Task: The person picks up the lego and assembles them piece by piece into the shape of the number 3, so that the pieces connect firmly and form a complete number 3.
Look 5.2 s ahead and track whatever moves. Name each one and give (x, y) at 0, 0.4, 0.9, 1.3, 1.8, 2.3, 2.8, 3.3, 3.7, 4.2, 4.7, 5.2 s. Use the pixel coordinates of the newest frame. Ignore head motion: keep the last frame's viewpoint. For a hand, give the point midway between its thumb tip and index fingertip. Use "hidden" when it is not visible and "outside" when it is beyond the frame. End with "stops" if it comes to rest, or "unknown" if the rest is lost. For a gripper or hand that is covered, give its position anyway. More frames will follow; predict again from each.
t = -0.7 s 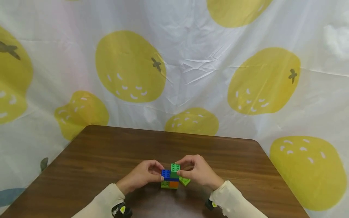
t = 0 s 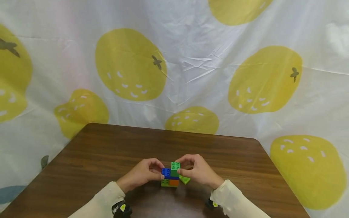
lime green flat lego plate: (184, 179) (184, 179) (184, 179) (184, 179) (184, 179) (184, 179) (184, 176) (184, 176) (186, 172) (186, 167) (187, 163) (188, 158)
right hand: (178, 164) (178, 164) (181, 164) (184, 165) (185, 169) (185, 173) (184, 173) (186, 174) (189, 171) (188, 167) (190, 162) (191, 157)

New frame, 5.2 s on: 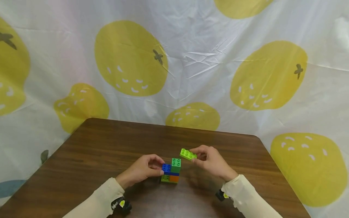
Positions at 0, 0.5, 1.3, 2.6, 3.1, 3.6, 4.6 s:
lime green flat lego plate: (189, 154) (188, 152) (183, 153) (173, 160) (172, 160) (172, 160) hidden
right hand: (192, 154) (191, 151) (186, 152) (177, 157) stops

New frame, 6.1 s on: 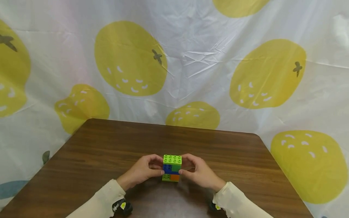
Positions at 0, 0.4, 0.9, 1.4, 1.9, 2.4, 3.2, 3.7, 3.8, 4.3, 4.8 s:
green square lego brick: (176, 168) (176, 168) (177, 162) (177, 161) (178, 160) (179, 160) (178, 160) (179, 162) (178, 162) (178, 163) hidden

